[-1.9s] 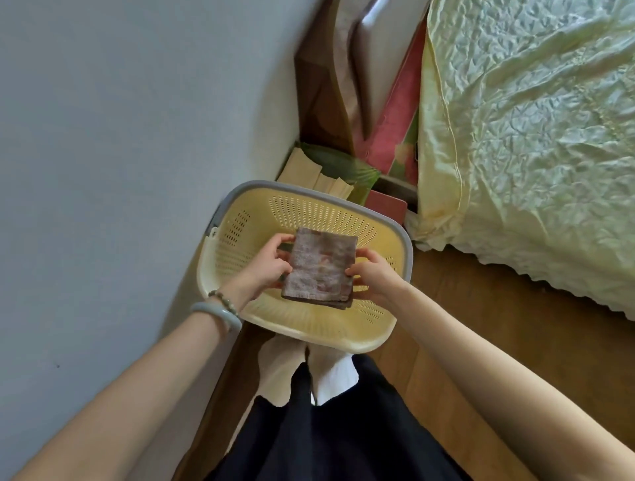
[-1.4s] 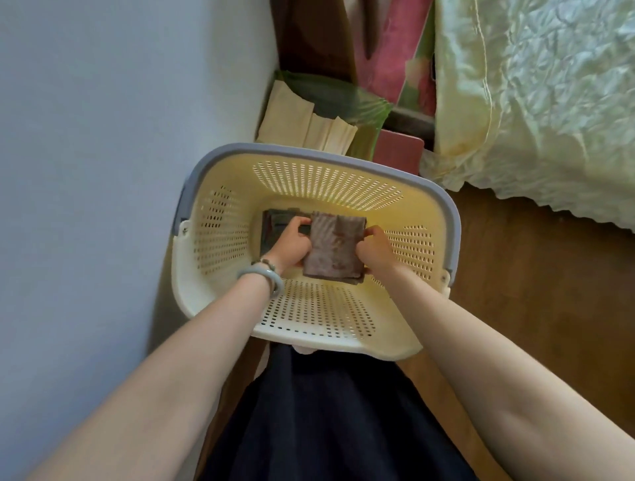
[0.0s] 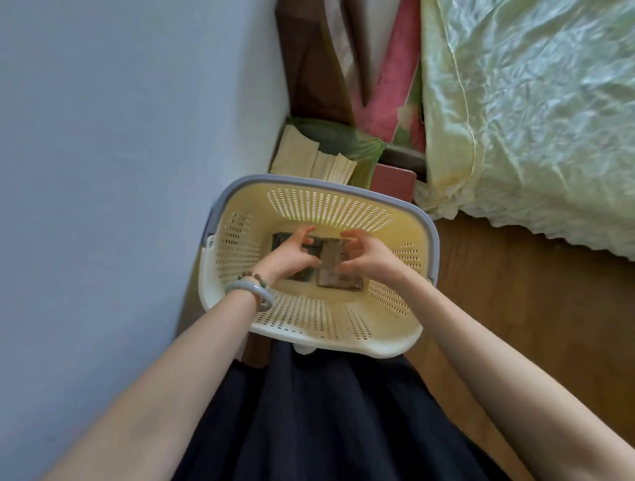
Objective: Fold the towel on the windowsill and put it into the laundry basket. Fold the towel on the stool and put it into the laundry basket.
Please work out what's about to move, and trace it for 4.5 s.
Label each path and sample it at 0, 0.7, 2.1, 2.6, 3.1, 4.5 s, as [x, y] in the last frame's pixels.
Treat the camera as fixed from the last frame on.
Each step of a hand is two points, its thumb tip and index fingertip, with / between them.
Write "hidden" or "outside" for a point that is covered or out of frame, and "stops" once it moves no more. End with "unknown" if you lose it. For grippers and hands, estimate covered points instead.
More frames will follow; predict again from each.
left hand: [321, 262]/[315, 226] [432, 209]/[451, 36] unknown
right hand: [335, 267]/[340, 235] [485, 226]/[549, 99] unknown

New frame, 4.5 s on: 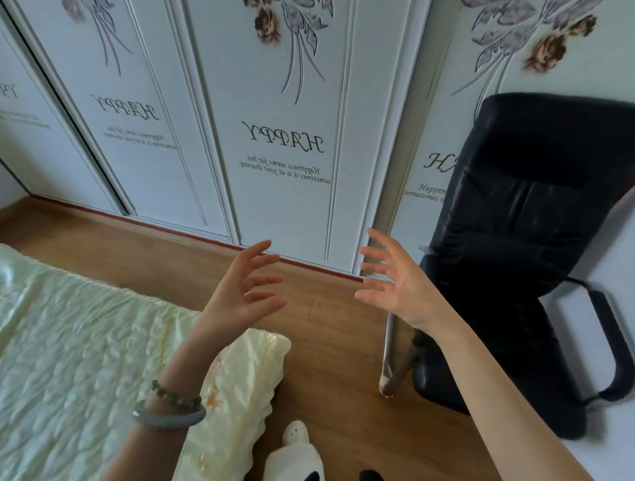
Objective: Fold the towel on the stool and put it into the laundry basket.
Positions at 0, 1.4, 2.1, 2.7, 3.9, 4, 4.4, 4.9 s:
left hand: [288, 301]/[273, 243] [239, 118]/[210, 105] [131, 104]/[101, 92] [46, 96]/[12, 78] outside outside outside outside
right hand: [350, 293]/[365, 228] [250, 118]/[235, 91] [143, 103]/[124, 80] [63, 90]/[41, 65] outside outside outside outside

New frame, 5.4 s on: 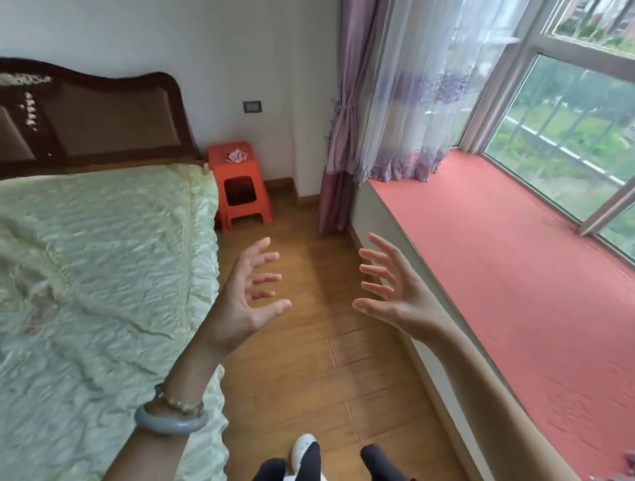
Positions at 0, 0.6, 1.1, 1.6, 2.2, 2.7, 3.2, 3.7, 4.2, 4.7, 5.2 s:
pink floral towel: [236, 156] [236, 156] [236, 156] [236, 156] [236, 156] [236, 156] [236, 156] [235, 156] [228, 136] [222, 110] [218, 105]
left hand: [293, 305]/[271, 240] [281, 170]/[264, 138] [261, 113]/[242, 97] [218, 84]/[206, 72] [210, 83]/[202, 74] [217, 102]/[213, 99] [225, 145]/[224, 143] [230, 159]/[229, 159] [211, 136]/[211, 137] [198, 107]/[200, 101] [197, 100]/[199, 94]
right hand: [355, 306]/[365, 238] [319, 168]/[322, 126] [290, 118]/[287, 90] [238, 83]/[238, 61] [230, 85]/[229, 69] [232, 100]/[231, 91] [238, 142]/[239, 141] [240, 160]/[243, 159] [248, 133]/[248, 131] [241, 103]/[240, 102] [242, 99]/[240, 100]

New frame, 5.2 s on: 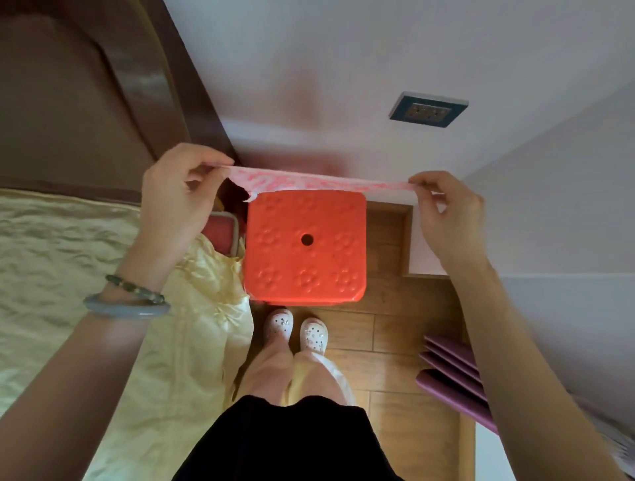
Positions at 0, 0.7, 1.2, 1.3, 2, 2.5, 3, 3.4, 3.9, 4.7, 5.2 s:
pink floral towel: [313, 182] [304, 263] [302, 249] [302, 247] [304, 245] [303, 246] [301, 242] [281, 242] stops
left hand: [224, 165]/[233, 157] [243, 311]/[248, 307] [247, 231]/[252, 226] [248, 225]/[252, 221] [266, 221]/[261, 210] [357, 278]/[362, 264] [342, 268]/[340, 262] [277, 264]/[278, 259] [246, 260]/[247, 261] [253, 233]/[253, 240] [254, 238]/[254, 248]
right hand: [422, 185]/[412, 178] [372, 311]/[364, 309] [363, 232]/[360, 230] [363, 227]/[359, 226] [363, 226]/[357, 224] [362, 225]/[358, 224] [354, 221]/[351, 212] [290, 213]/[290, 205] [253, 212]/[256, 205] [300, 245]/[302, 238] [296, 242]/[302, 246]

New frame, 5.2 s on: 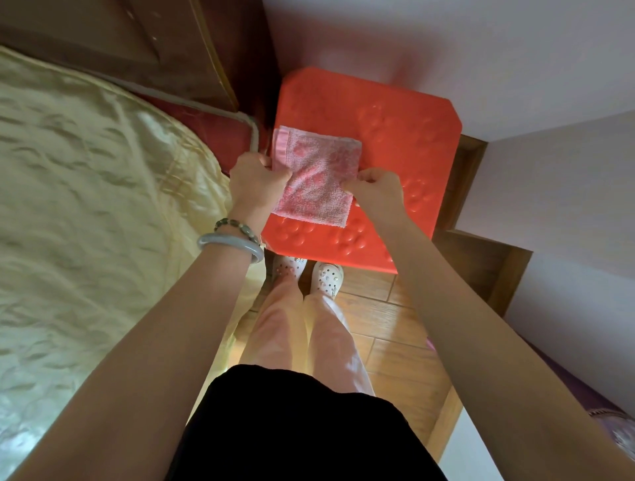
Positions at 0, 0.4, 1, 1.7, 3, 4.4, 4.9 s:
pink floral towel: [315, 177] [316, 182] [376, 241] hidden hidden outside outside
left hand: [282, 166]/[280, 183] [287, 180]/[286, 177] [317, 230]/[334, 204] unknown
right hand: [344, 183]/[351, 189] [344, 195]/[343, 181] [428, 257]/[432, 224] unknown

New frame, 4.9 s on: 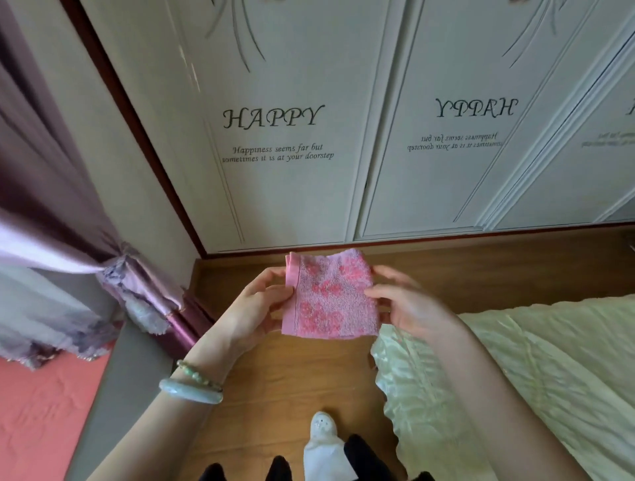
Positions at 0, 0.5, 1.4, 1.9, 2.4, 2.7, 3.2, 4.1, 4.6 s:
pink floral towel: [329, 295] [359, 195] [437, 137] [530, 134] [605, 135] outside outside outside outside
left hand: [290, 291]/[299, 279] [333, 189]/[339, 183] [424, 128]/[433, 123] [517, 123]/[528, 122] [594, 126]/[603, 127] outside outside outside outside
right hand: [360, 295]/[361, 272] [382, 195]/[378, 185] [451, 139]/[455, 140] [546, 141]/[551, 136] [621, 141]/[627, 137] outside outside outside outside

